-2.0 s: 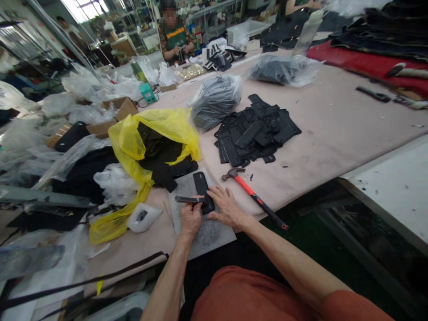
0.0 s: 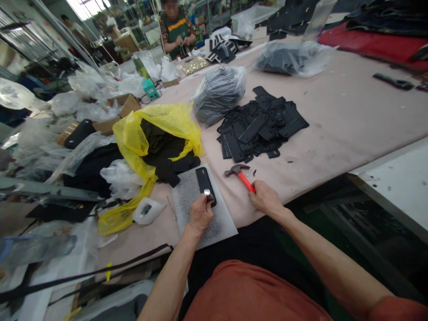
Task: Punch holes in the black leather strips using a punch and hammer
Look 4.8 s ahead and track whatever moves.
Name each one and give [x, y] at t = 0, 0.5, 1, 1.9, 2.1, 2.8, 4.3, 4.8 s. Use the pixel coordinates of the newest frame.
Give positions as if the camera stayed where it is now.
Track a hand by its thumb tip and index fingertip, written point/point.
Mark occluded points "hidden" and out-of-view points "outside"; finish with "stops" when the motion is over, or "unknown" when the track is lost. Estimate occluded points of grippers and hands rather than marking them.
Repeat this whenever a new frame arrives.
claw hammer with red and black handle: [253, 189] [267, 153] [309, 148] [250, 187] [251, 190] stops
metal hole punch: [208, 194] [210, 194] [210, 194] [206, 195] [206, 196] [192, 192] [178, 196] [178, 195]
left hand: [209, 202]/[212, 198] [208, 203]/[211, 201] [208, 203]/[211, 200] [209, 202]/[210, 195] [210, 202]/[212, 195] [201, 196]/[203, 194] [184, 200]/[187, 196] [183, 200]/[186, 195]
right hand: [250, 192]/[252, 190] [260, 173]/[259, 180] [255, 190]/[257, 197] [249, 189]/[250, 191] [230, 196]/[226, 185] [217, 204]/[211, 193] [181, 164]/[183, 161] [166, 163]/[167, 164]

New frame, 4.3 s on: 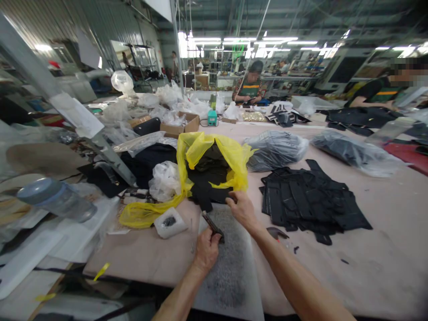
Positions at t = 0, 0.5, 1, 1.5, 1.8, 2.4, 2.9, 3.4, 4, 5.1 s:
claw hammer with red and black handle: [278, 235] [278, 235] [278, 235] [278, 235] [278, 235] [278, 235] [278, 235] [278, 235] [278, 235] [328, 251]
metal hole punch: [212, 226] [212, 224] [212, 224] [211, 222] [211, 221] [211, 222] [225, 222] [239, 229] [246, 233] [251, 234]
black leather strip: hidden [208, 184] [249, 238] [242, 264] [242, 270] [244, 260] [245, 258] [248, 261] [249, 261] [250, 278]
left hand: [217, 234]/[221, 231] [216, 234]/[221, 229] [218, 232]/[220, 231] [219, 231]/[219, 230] [219, 230]/[219, 230] [219, 231]/[219, 230] [233, 232]/[234, 230] [248, 239]/[250, 236] [250, 240]/[251, 238] [248, 242]/[251, 240]
right hand: [231, 196]/[231, 193] [212, 185]/[212, 186] [269, 246]/[268, 252] [245, 232]/[243, 229] [242, 241]/[244, 230] [240, 260]/[251, 238] [240, 265]/[256, 244] [244, 266]/[257, 243] [246, 264]/[259, 244] [337, 260]/[333, 272]

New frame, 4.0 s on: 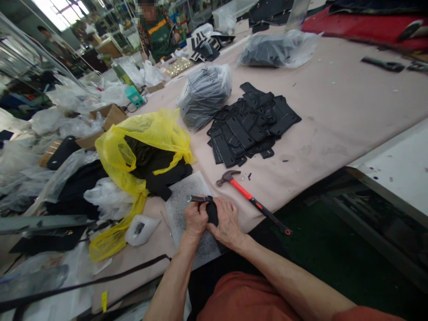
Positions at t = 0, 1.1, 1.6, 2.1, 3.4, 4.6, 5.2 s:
claw hammer with red and black handle: [249, 198] [244, 177] [246, 161] [243, 190] [243, 194] stops
metal hole punch: [199, 199] [205, 195] [205, 194] [205, 195] [185, 205] [191, 200] [191, 201]
black leather strip: [213, 216] [217, 229] [217, 229] [217, 229] [215, 225] stops
left hand: [204, 202]/[206, 198] [205, 204]/[207, 200] [205, 204]/[207, 201] [205, 204]/[208, 201] [194, 206]/[198, 203] [199, 202]/[201, 197] [202, 200]/[204, 197]
right hand: [208, 222]/[213, 199] [243, 186]/[247, 195] [239, 199]/[247, 202] [243, 206]/[250, 209] [212, 219]/[212, 202] [215, 232]/[210, 209] [216, 231]/[212, 207]

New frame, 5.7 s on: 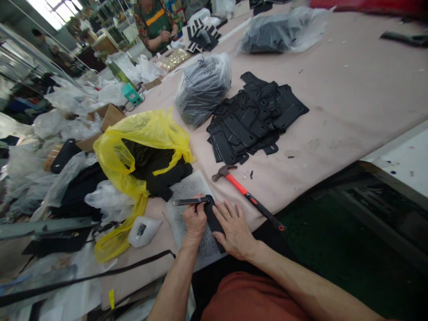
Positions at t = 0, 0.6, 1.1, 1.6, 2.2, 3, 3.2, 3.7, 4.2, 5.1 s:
claw hammer with red and black handle: [245, 193] [245, 193] [242, 195] [246, 192] [253, 187] [240, 193] stops
metal hole punch: [191, 202] [196, 200] [200, 199] [202, 196] [203, 195] [188, 201] [180, 205] [190, 206] [192, 202] [194, 200]
left hand: [201, 201]/[204, 196] [202, 203]/[205, 197] [203, 204]/[205, 200] [203, 205]/[206, 201] [204, 204]/[206, 200] [196, 202]/[199, 199] [191, 203]/[193, 201] [198, 206]/[200, 202] [200, 203]/[202, 198] [198, 203]/[202, 198]
right hand: [216, 232]/[213, 208] [221, 226]/[219, 204] [241, 211]/[244, 211] unknown

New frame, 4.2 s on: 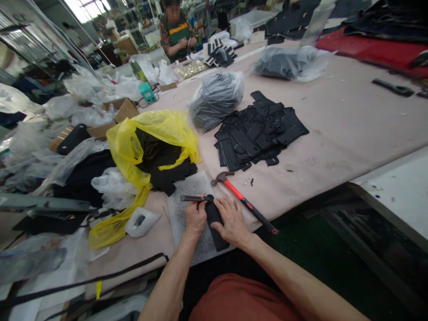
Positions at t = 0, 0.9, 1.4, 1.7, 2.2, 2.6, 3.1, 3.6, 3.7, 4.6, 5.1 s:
metal hole punch: [195, 198] [197, 197] [185, 205] [192, 208] [192, 207] [191, 207] [177, 210] [171, 212] [171, 211] [174, 209] [175, 208]
black leather strip: [215, 221] [215, 223] [216, 223] [216, 225] [215, 226] [213, 224] [208, 219] [220, 205] [217, 211] [221, 204] [220, 205]
left hand: [204, 200]/[206, 196] [201, 199]/[205, 196] [196, 206]/[199, 202] [199, 210]/[202, 205] [198, 210]/[202, 205] [198, 210]/[201, 205] [189, 209]/[191, 207] [183, 209]/[185, 209] [183, 209]/[186, 209] [186, 208]/[187, 206] [186, 207]/[187, 205]
right hand: [214, 223]/[214, 201] [215, 223]/[213, 202] [213, 212]/[211, 203] [207, 203]/[208, 203] [208, 199]/[208, 202] [251, 233]/[250, 230] [211, 235]/[216, 211] [229, 216]/[226, 211] [234, 216]/[228, 214] [219, 214]/[230, 204] [215, 219]/[230, 205]

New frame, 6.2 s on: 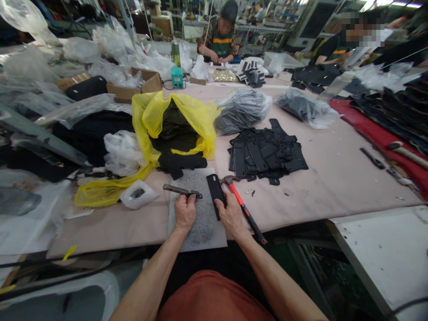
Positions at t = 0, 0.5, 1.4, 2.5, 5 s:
claw hammer with red and black handle: [241, 204] [241, 204] [241, 204] [241, 204] [279, 228]
metal hole punch: [183, 191] [183, 191] [202, 204] [212, 206] [220, 204]
left hand: [193, 195]/[193, 194] [194, 195]/[194, 194] [213, 208]/[215, 204] [216, 210]/[220, 206] [214, 211]/[217, 211]
right hand: [219, 200]/[221, 192] [209, 218]/[220, 199] [219, 219]/[223, 203] [221, 218]/[224, 203] [290, 236]/[301, 245]

